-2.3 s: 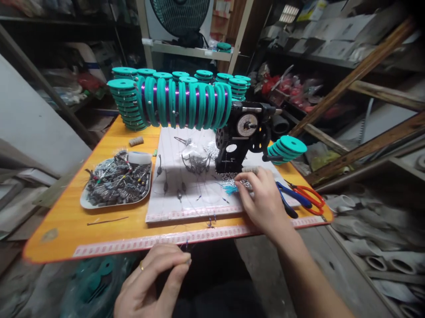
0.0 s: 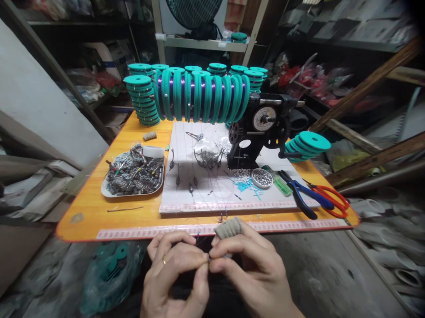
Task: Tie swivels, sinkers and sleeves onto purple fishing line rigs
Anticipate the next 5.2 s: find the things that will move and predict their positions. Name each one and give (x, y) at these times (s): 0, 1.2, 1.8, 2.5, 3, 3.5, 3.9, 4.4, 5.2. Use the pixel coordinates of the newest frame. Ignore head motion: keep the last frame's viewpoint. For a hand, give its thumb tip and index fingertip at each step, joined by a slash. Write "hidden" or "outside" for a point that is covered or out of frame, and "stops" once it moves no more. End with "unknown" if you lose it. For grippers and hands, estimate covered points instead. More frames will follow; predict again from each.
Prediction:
purple fishing line rig: (207, 254) (200, 242) (200, 239) (200, 240) (214, 238) (204, 241) (200, 240) (198, 242) (198, 244)
small blue sleeve: hidden (219, 254) (221, 257) (216, 255) (221, 246) (210, 250) (210, 253) (211, 257) (201, 258)
left hand: (203, 261)/(207, 267) (201, 258)/(202, 261) (203, 260)/(203, 271) (206, 259)/(205, 267) (211, 253)/(214, 247) (199, 247)/(199, 249) (202, 254)/(203, 255) (205, 258)/(203, 258) (194, 260)/(195, 263)
right hand: (212, 259)/(214, 262) (214, 257)/(209, 258) (212, 260)/(211, 264) (216, 256)/(213, 260) (266, 190)/(256, 187) (266, 174)/(266, 175) (229, 254)/(226, 256) (218, 258)/(221, 249) (216, 256)/(212, 256)

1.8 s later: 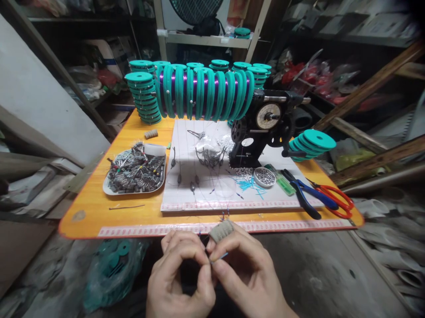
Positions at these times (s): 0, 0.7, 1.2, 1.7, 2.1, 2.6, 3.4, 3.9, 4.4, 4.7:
purple fishing line rig: (202, 238) (202, 239) (215, 237) (205, 240) (201, 239) (200, 241) (199, 243) (197, 241) (226, 226) (236, 226)
small blue sleeve: (222, 256) (218, 255) (223, 245) (212, 249) (212, 252) (212, 257) (202, 257) (189, 246) hidden hidden
left hand: (204, 259)/(204, 270) (208, 259)/(206, 267) (213, 252)/(216, 246) (200, 246)/(200, 248) (204, 253)/(204, 254) (207, 257)/(204, 258) (195, 259)/(197, 263) (179, 248)/(182, 249) (198, 232)/(206, 232) (203, 229)/(211, 229)
right hand: (214, 259)/(213, 264) (218, 255)/(215, 259) (269, 190)/(259, 186) (269, 173)/(268, 174) (231, 253)/(228, 256) (220, 257)/(223, 249) (218, 255)/(214, 256) (214, 240)/(210, 248) (254, 229)/(248, 225) (273, 231)/(264, 221)

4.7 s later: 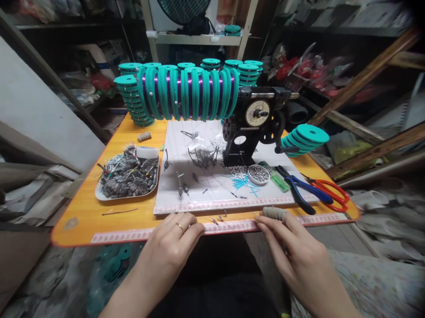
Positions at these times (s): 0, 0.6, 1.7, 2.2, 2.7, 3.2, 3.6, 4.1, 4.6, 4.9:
purple fishing line rig: (229, 226) (222, 226) (226, 226) (211, 241) (192, 248) (180, 245) (175, 247) (177, 247) (182, 251) (183, 245)
small blue sleeve: hidden hidden hidden (207, 243) (192, 251) (182, 251) (175, 253) (179, 252) (184, 251) (186, 250)
left hand: (197, 230)/(204, 230) (198, 233)/(206, 230) (199, 233)/(206, 232) (193, 242)/(202, 243) (190, 253)/(190, 247) (174, 254)/(178, 252) (169, 258)/(171, 257) (181, 254)/(181, 252) (186, 253)/(185, 257) (187, 252)/(183, 254)
right hand: (266, 229)/(257, 219) (250, 249)/(240, 223) (257, 247)/(249, 222) (232, 253)/(223, 244) (202, 251)/(194, 252) (193, 249)/(185, 251) (184, 247)/(171, 244) (187, 249)/(178, 252) (190, 251)/(183, 252) (197, 240)/(185, 235)

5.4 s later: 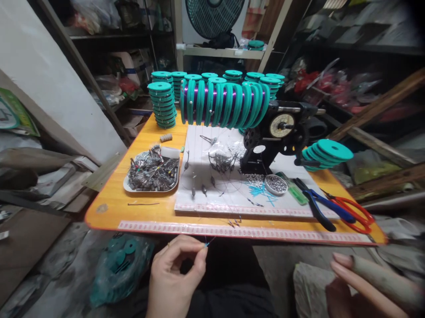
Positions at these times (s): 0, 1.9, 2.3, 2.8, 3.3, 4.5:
purple fishing line rig: (210, 240) (224, 248) (227, 244) (233, 248) (237, 247) (232, 254)
small blue sleeve: (207, 245) (220, 256) (222, 248) (235, 257) (235, 258) (227, 266)
left hand: (208, 250)/(205, 257) (226, 259)/(217, 266) (227, 250)/(221, 256) (239, 257)/(234, 267) (243, 260)/(222, 269) (235, 269)/(224, 279)

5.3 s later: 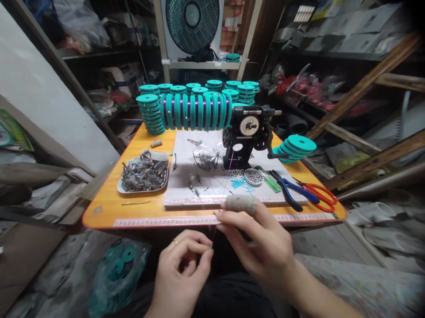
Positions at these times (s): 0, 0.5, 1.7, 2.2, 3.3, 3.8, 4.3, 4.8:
purple fishing line rig: (214, 233) (222, 237) (207, 238) (210, 242) (208, 238) (213, 245) (208, 249) (208, 241)
small blue sleeve: (211, 247) (220, 250) hidden (209, 247) hidden hidden hidden hidden
left hand: (210, 246)/(207, 257) (221, 251)/(217, 261) (203, 246)/(198, 258) (206, 247)/(203, 258) (207, 258)/(213, 264) (212, 253)/(206, 265) (209, 249)/(201, 264) (207, 257)/(208, 265)
right hand: (224, 226)/(214, 222) (242, 262)/(227, 258) (215, 230)/(201, 230) (214, 255)/(211, 257) (211, 228)/(205, 232) unknown

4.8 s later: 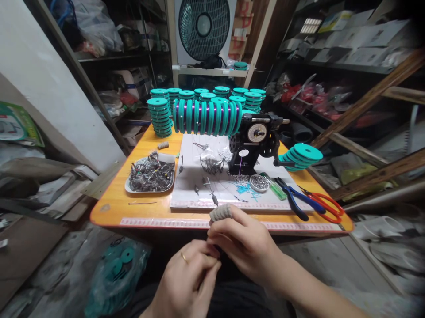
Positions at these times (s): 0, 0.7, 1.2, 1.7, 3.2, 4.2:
purple fishing line rig: (215, 246) (217, 249) (214, 253) (207, 240) (202, 245) (201, 233)
small silver bead: hidden hidden hidden hidden (202, 246) (202, 238)
left hand: (213, 262)/(214, 270) (213, 262)/(214, 271) (212, 259)/(213, 269) (209, 256)/(204, 269) (194, 259)/(199, 255) (187, 240)/(182, 235)
right hand: (219, 239)/(214, 242) (218, 239)/(214, 242) (220, 251)/(217, 257) (226, 252)/(222, 249) (212, 244)/(200, 236) (214, 236)/(209, 233)

